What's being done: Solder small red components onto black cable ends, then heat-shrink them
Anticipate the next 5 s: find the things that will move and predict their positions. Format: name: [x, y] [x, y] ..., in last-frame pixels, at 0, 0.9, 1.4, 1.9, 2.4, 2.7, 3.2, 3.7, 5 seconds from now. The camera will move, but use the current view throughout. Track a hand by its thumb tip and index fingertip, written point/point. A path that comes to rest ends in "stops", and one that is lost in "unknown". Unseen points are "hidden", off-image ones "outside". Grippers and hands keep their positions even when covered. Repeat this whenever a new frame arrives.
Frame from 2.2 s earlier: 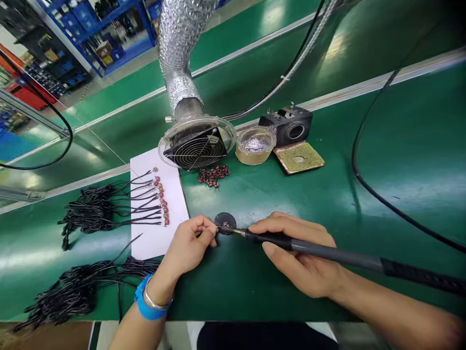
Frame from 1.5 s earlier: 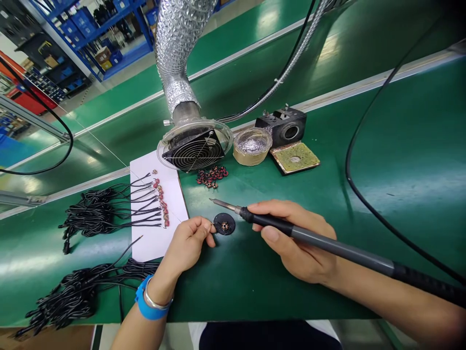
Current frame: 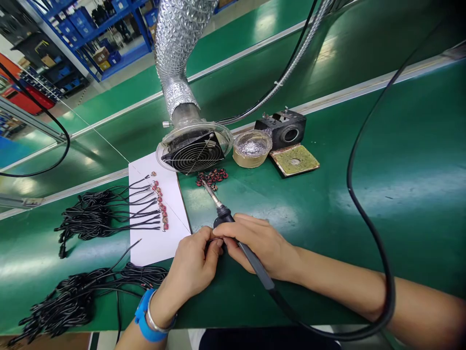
soldering iron: [244, 248] [241, 254] [245, 237] [264, 242] [321, 253] [317, 254] [323, 262] [329, 262] [246, 235]
thin solder wire: [127, 161] [164, 207] [166, 210] [167, 210] [170, 212] [171, 211] [171, 212] [173, 212] [131, 171]
right hand: [231, 237]/[216, 235] [231, 245]/[219, 248] [233, 231]/[220, 228] [245, 232]/[231, 226] [279, 246]/[268, 240] [277, 244]/[266, 238] [282, 250]/[267, 243] [287, 250]/[270, 242] [228, 230]/[218, 228]

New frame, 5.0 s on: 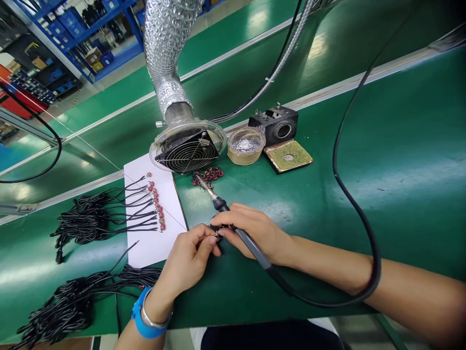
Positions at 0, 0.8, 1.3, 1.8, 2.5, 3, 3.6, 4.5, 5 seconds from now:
soldering iron: [242, 233] [244, 243] [242, 248] [314, 244] [306, 232] [313, 236] [314, 232] [248, 235] [240, 228]
thin solder wire: [125, 173] [126, 178] [162, 207] [163, 209] [166, 208] [168, 208] [168, 208] [166, 213] [159, 205]
black cable: [217, 236] hidden hidden [219, 230] [219, 228] [220, 227] [220, 228] [220, 237] [218, 236]
left hand: [215, 235]/[216, 247] [214, 232]/[215, 243] [224, 233]/[219, 244] [219, 220]/[215, 232] [222, 219]/[217, 232] [222, 220]/[218, 233] [222, 220]/[219, 233] [221, 237]/[219, 248] [217, 238]/[216, 248]
right hand: [224, 229]/[214, 227] [229, 234]/[215, 235] [227, 239]/[214, 241] [269, 233]/[254, 217] [268, 228]/[259, 225] [274, 230]/[264, 227] [273, 225]/[263, 219] [235, 232]/[226, 227] [229, 228]/[221, 228]

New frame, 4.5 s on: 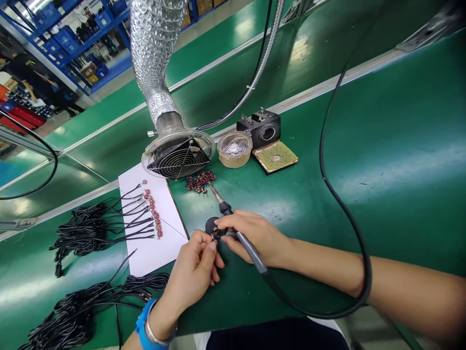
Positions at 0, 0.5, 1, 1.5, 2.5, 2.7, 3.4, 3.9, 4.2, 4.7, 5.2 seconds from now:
soldering iron: [242, 237] [233, 231] [247, 226] [248, 233] [248, 233] [248, 234] [244, 233] [246, 232] [247, 231] [248, 232] [250, 224]
thin solder wire: [162, 220] [155, 213] [123, 165] [127, 161] [127, 165] [127, 164] [128, 162] [130, 162] [123, 167] [130, 162] [124, 166]
black cable: [215, 240] [213, 240] [205, 251] [208, 255] [210, 255] [212, 256] [212, 252] [215, 247] [215, 247] [221, 247] [220, 248]
small red component: [216, 233] [215, 233] [230, 243] hidden hidden hidden [234, 243] [234, 240] [234, 238] [236, 239] [233, 244]
left hand: [216, 240]/[215, 251] [212, 242]/[212, 252] [214, 249]/[215, 251] [218, 255]/[222, 256] [220, 255]/[221, 259] [222, 256]/[223, 262] [217, 252]/[220, 255] [217, 255]/[220, 252] stops
right hand: [230, 235]/[220, 230] [224, 231]/[215, 232] [233, 248]/[222, 225] [233, 246]/[223, 233] [237, 250]/[221, 233] [238, 252]/[220, 234] [231, 254]/[219, 234] [229, 247]/[220, 230] [229, 245]/[221, 229] [229, 246]/[219, 228] [234, 248]/[221, 224]

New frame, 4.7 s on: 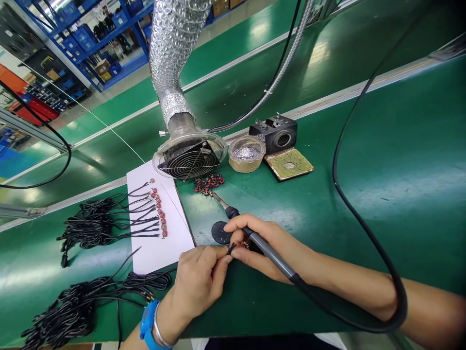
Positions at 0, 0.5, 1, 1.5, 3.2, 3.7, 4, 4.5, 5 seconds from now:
soldering iron: [257, 239] [260, 231] [260, 235] [264, 244] [218, 246] [189, 229] [177, 221] [160, 211] [238, 186]
thin solder wire: [141, 159] [135, 163] [134, 164] [134, 164] [24, 201] [58, 171] [65, 176] [43, 183] [112, 157]
black cable: [228, 252] [228, 253] [232, 256] [234, 255] [133, 243] [121, 198] [130, 201] [129, 197] [129, 197]
small red component: [243, 245] [241, 250] [244, 257] [249, 247] hidden hidden hidden [154, 184] [154, 184]
left hand: [224, 257]/[226, 255] [222, 258]/[225, 256] [226, 262]/[228, 260] [226, 261]/[229, 261] [44, 307]/[53, 288] [92, 211]/[87, 207] [98, 213]/[94, 208] [84, 222]/[97, 224] [205, 241]/[210, 258]
right hand: [236, 252]/[227, 232] [242, 254]/[229, 229] [239, 252]/[231, 235] [244, 255]/[234, 244] [187, 236]/[182, 233] unknown

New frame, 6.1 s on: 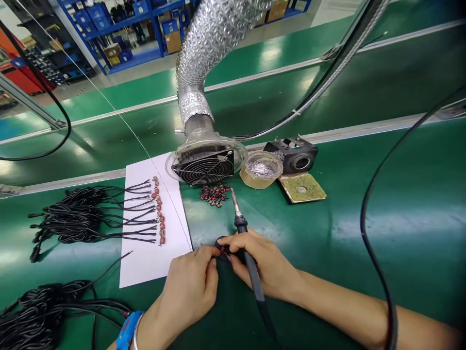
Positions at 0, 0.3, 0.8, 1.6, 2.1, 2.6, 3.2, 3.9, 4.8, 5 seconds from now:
soldering iron: [248, 257] [250, 255] [247, 251] [240, 265] [247, 258] [257, 249] [245, 259] [251, 249] [257, 256] [255, 258]
left hand: [212, 261]/[220, 256] [214, 261]/[223, 246] [211, 258]/[223, 247] [214, 247]/[215, 255] [215, 249]/[213, 259] [226, 258]/[216, 266] [216, 257]/[219, 264] [214, 254]/[216, 252] [208, 262]/[212, 262] [210, 264]/[215, 264]
right hand: [236, 254]/[232, 254] [232, 251]/[233, 251] [231, 252]/[230, 250] [237, 251]/[221, 250] [240, 260]/[225, 256] [248, 252]/[236, 244] [236, 252]/[225, 252] [240, 252]/[229, 243] [245, 251]/[234, 248] [241, 253]/[232, 248]

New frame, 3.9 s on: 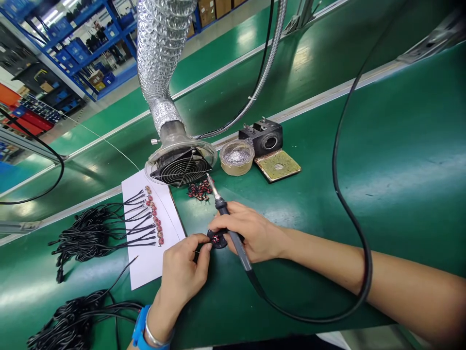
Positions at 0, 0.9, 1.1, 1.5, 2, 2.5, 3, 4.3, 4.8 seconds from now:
soldering iron: [233, 234] [237, 239] [236, 241] [244, 255] [248, 258] [232, 254] [236, 239] [232, 245] [242, 246]
thin solder wire: [135, 165] [129, 171] [133, 166] [106, 197] outside [106, 173] [114, 169] [115, 180] [121, 175]
small red component: [216, 238] [215, 240] [214, 242] [214, 254] [214, 254] hidden hidden hidden hidden
black cable: [118, 278] [118, 278] [118, 278] [65, 321] outside [193, 269] [204, 251] [202, 249] [205, 251]
left hand: [206, 246]/[209, 244] [201, 254]/[205, 253] [203, 256]/[208, 255] [140, 277]/[145, 268] outside [188, 268]/[190, 274] [202, 241]/[207, 258] [205, 250]/[206, 261] [202, 243]/[211, 249]
right hand: [224, 239]/[213, 233] [229, 237]/[216, 236] [226, 239]/[214, 237] [224, 246]/[212, 242] [225, 242]/[214, 236] [212, 258]/[204, 247] [212, 240]/[214, 233] [209, 246]/[214, 242] [217, 247]/[217, 242]

